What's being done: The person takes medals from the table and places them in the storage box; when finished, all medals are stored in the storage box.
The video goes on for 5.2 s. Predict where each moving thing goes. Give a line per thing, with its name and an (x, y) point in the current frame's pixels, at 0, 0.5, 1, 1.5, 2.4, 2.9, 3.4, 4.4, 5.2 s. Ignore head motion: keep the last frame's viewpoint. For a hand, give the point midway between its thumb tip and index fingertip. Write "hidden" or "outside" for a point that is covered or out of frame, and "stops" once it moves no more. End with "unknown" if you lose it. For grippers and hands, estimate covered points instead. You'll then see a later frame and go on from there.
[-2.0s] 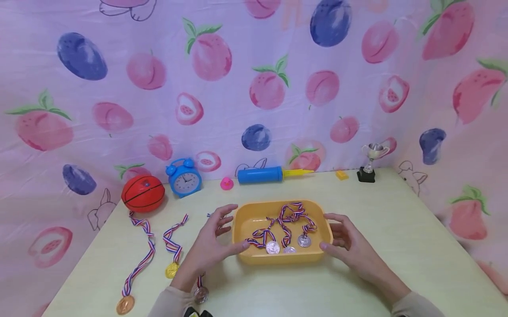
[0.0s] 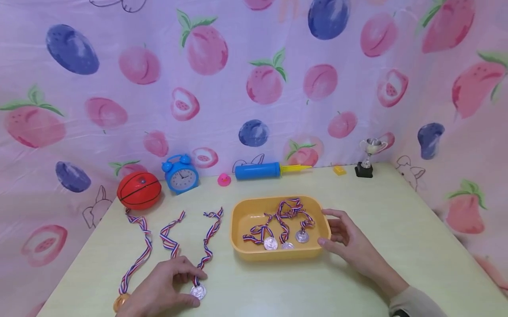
silver medal with striped ribbon: (198, 291) (198, 288) (198, 274) (195, 252) (193, 201) (204, 168) (235, 165) (254, 226) (255, 243)
left hand: (208, 280) (207, 280) (208, 264) (205, 244) (203, 198) (214, 167) (241, 166) (259, 221) (248, 223)

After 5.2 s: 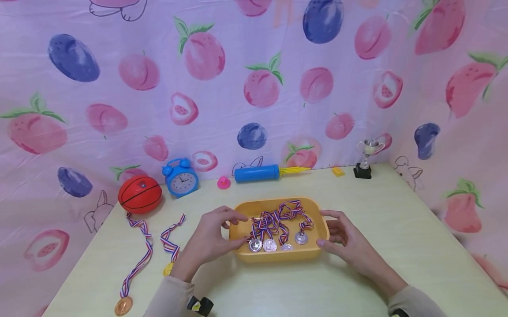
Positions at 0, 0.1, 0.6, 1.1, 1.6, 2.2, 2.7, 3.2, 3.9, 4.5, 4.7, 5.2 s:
gold medal with striped ribbon: (169, 270) (169, 270) (169, 270) (169, 270) (169, 270) (173, 273) (174, 275) (176, 264) (181, 239) (194, 207) (200, 196) (220, 172)
left hand: (247, 224) (240, 224) (198, 234) (186, 249) (187, 261) (184, 266) (185, 265) (187, 257) (191, 234) (202, 205) (208, 196) (227, 175)

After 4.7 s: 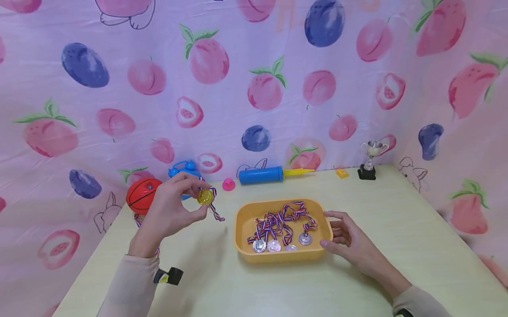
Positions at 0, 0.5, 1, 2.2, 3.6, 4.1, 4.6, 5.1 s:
gold medal with striped ribbon: (205, 196) (225, 173) (255, 174) (282, 227) (283, 241) stops
left hand: (213, 197) (232, 176) (259, 176) (284, 222) (245, 223) (205, 229) (179, 241) (166, 256)

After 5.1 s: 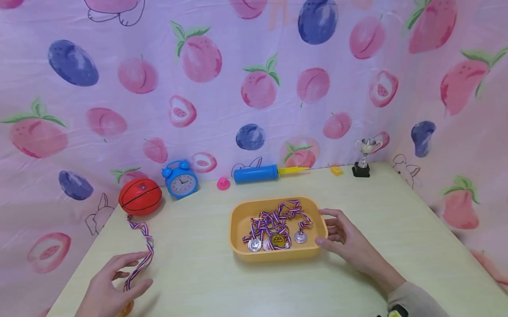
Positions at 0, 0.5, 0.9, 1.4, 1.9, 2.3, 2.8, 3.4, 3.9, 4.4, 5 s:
bronze medal with striped ribbon: (125, 307) (125, 307) (127, 305) (131, 303) (137, 300) (144, 294) (145, 281) (158, 253) (181, 230) (199, 215) (203, 195)
left hand: (160, 257) (149, 276) (146, 287) (147, 289) (151, 286) (157, 282) (160, 271) (171, 245) (192, 225) (206, 211) (210, 193)

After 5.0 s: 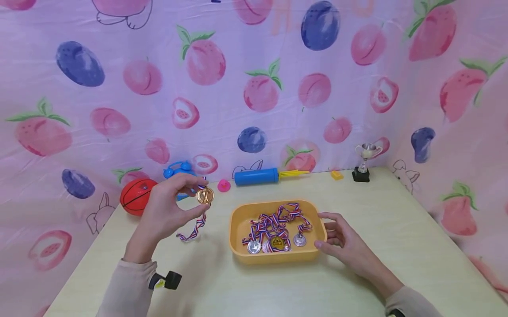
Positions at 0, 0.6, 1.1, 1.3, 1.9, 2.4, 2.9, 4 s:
bronze medal with striped ribbon: (205, 195) (215, 170) (236, 147) (245, 141) (270, 182) (272, 217) (276, 245) (276, 245)
left hand: (212, 194) (222, 170) (241, 148) (249, 143) (272, 180) (273, 211) (264, 214) (235, 199)
right hand: (312, 220) (312, 221) (312, 221) (312, 221) (312, 221) (312, 221) (312, 221) (315, 188)

